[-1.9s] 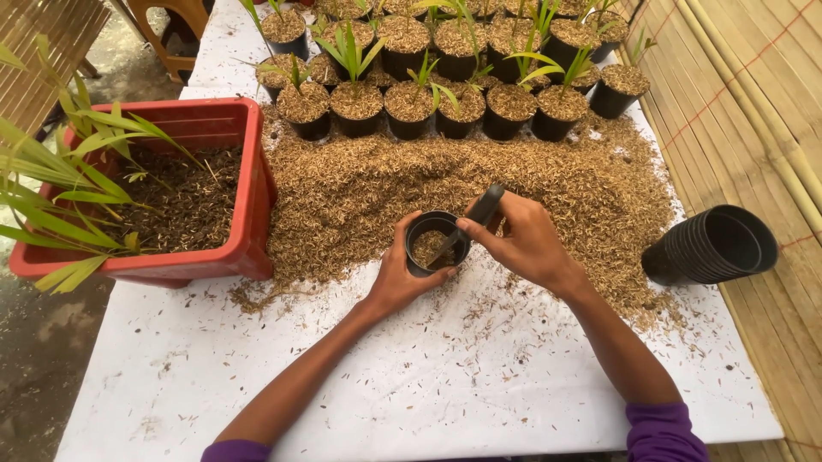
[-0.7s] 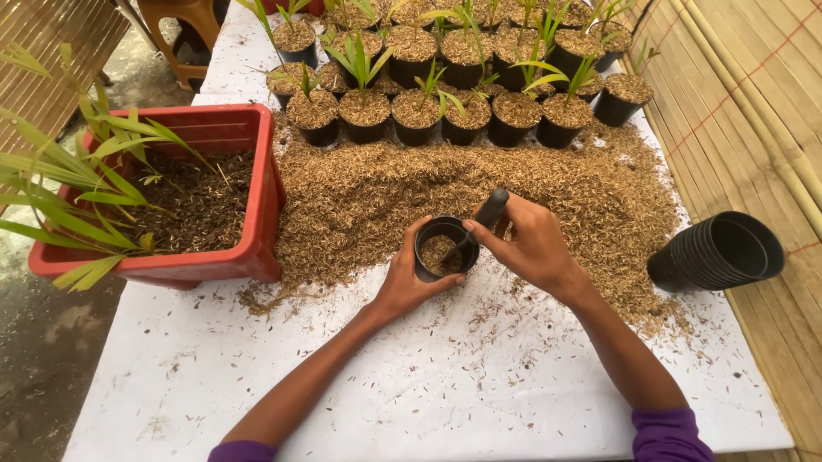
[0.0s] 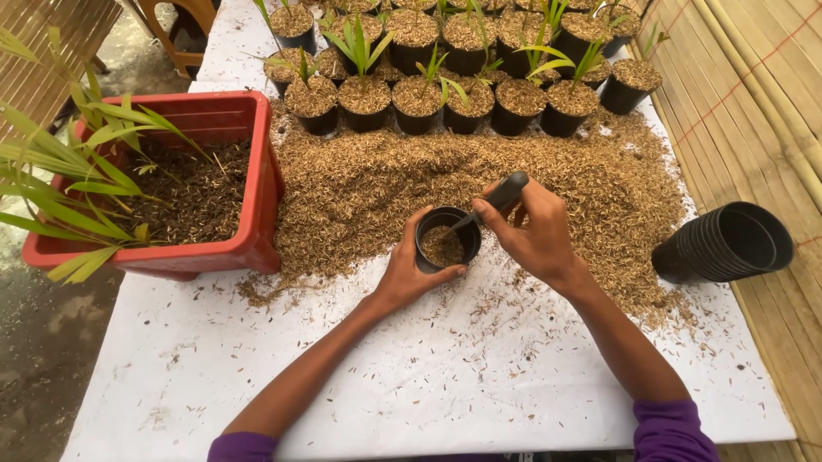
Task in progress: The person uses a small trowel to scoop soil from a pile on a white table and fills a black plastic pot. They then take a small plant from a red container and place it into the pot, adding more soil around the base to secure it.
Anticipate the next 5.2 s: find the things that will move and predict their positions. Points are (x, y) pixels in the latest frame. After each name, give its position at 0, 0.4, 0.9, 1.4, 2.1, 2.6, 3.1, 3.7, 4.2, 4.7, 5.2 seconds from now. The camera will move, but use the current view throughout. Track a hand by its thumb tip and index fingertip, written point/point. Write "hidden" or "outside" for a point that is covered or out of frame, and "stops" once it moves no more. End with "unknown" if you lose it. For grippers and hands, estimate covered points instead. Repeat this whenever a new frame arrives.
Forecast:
small black plastic pot: (447, 240) (444, 236) (420, 216) (378, 176) (355, 167) (361, 171) (432, 223) (442, 240) stops
small dark garden trowel: (479, 212) (466, 217) (575, 192) (465, 268) (365, 295) (428, 254) (554, 214) (520, 224) (472, 209) (464, 221) (476, 206)
left hand: (464, 272)/(431, 208) (467, 268)/(431, 205) (432, 234)/(402, 192) (395, 203)/(347, 157) (371, 189)/(326, 142) (377, 191)/(334, 145) (445, 249)/(415, 198) (461, 272)/(430, 208) stops
right hand: (477, 206)/(486, 196) (471, 218)/(475, 207) (602, 185)/(600, 185) (496, 273)/(491, 265) (387, 305)/(380, 296) (447, 268)/(435, 254) (580, 233)/(570, 210) (549, 231)/(544, 221) (471, 208)/(474, 193) (466, 221)/(470, 208) (473, 200)/(481, 189)

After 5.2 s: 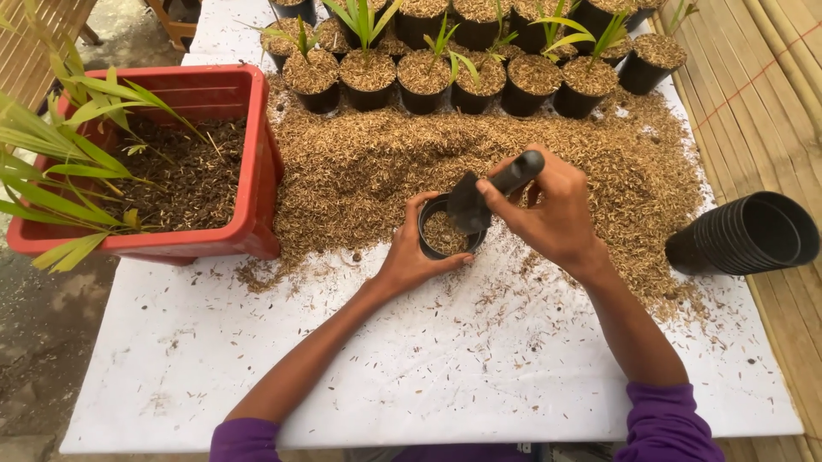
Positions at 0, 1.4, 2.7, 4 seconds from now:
right hand: (483, 187)/(491, 175) (490, 191)/(496, 181) (508, 158)/(506, 154) (508, 161)/(506, 158)

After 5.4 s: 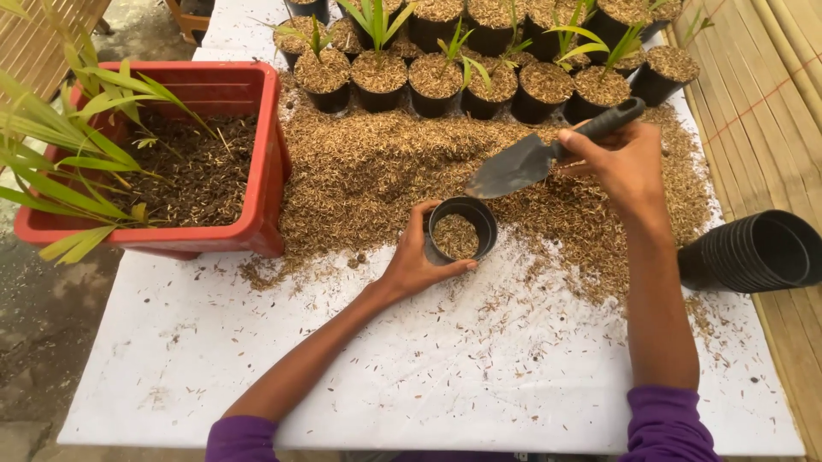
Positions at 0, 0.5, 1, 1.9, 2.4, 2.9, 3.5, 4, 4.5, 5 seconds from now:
small dark garden trowel: (552, 151) (584, 192) (565, 231) (552, 183) (538, 204) (540, 204) (540, 207) stops
left hand: (474, 270)/(442, 207) (474, 265)/(445, 196) (475, 266)/(445, 198) (470, 266)/(447, 197) (470, 263)/(448, 199) (478, 270)/(439, 198) (459, 254)/(449, 197) (475, 263)/(445, 205) (475, 263)/(443, 193) (465, 258)/(451, 197)
right hand: (563, 135)/(574, 133) (600, 175)/(615, 175) (595, 232)/(589, 235) (585, 189)/(580, 179) (573, 196)/(559, 191) (577, 197)/(562, 195) (574, 200)/(563, 199) (569, 202)/(558, 200) (569, 203)/(561, 206) (568, 204)/(561, 206)

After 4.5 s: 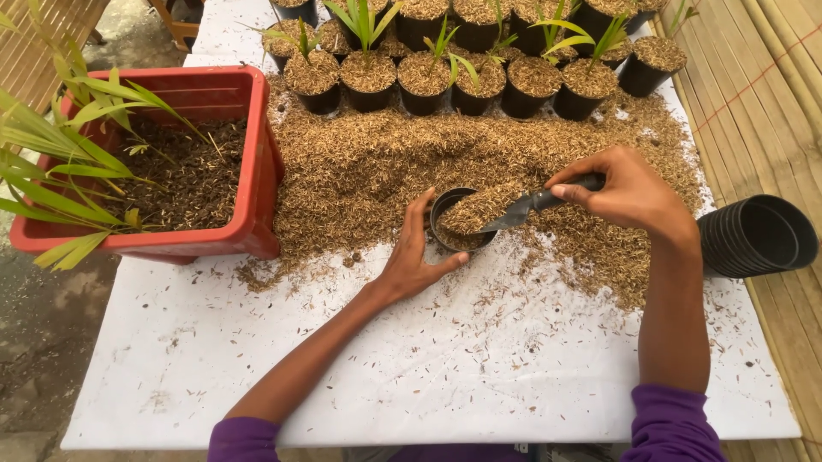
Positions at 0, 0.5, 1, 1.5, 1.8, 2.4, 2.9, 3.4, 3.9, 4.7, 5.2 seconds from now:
small dark garden trowel: (529, 203) (528, 203) (531, 202) (564, 163) (581, 106) (559, 127) (527, 123) (516, 131) (514, 136) (595, 192) (544, 198)
right hand: (557, 195)/(550, 197) (556, 196)/(550, 198) (561, 191)/(554, 197) (600, 164)/(592, 152) (621, 125)/(615, 109) (597, 136)/(590, 120) (584, 130)/(561, 122) (574, 136)/(549, 130) (573, 139)/(547, 132) (626, 186)/(621, 194) (566, 208)/(565, 204)

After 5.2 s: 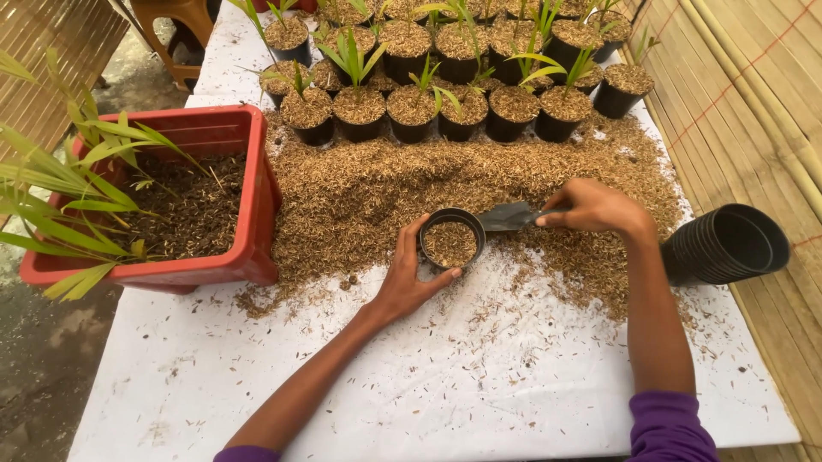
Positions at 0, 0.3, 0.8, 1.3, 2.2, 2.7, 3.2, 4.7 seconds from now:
small dark garden trowel: (529, 217) (511, 218) (520, 207) (540, 196) (528, 198) (523, 197) (523, 195) (504, 146)
right hand: (550, 225)/(550, 222) (530, 230)/(533, 230) (543, 216)/(541, 214) (562, 209)/(559, 202) (554, 210)/(543, 201) (549, 212)/(549, 199) (551, 210)/(550, 195) (523, 165)/(509, 151)

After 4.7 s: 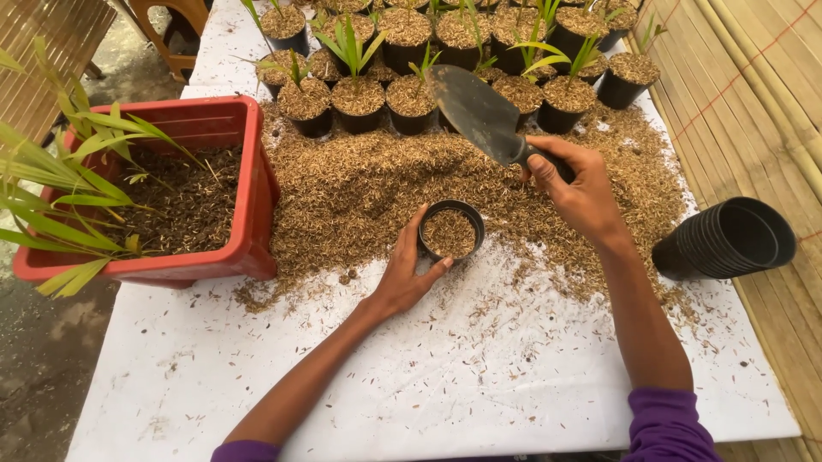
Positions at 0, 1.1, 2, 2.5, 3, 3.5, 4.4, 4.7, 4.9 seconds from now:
small dark garden trowel: (506, 137) (540, 203) (528, 214) (519, 222) (515, 223) (513, 229) (546, 195) (573, 221) (567, 248)
right hand: (525, 157)/(511, 143) (557, 208)/(560, 217) (560, 222)/(554, 214) (545, 228)/(542, 218) (540, 229)/(537, 220) (539, 229)/(532, 224) (571, 204)/(563, 208) (596, 229)/(587, 233) (592, 255)/(581, 261)

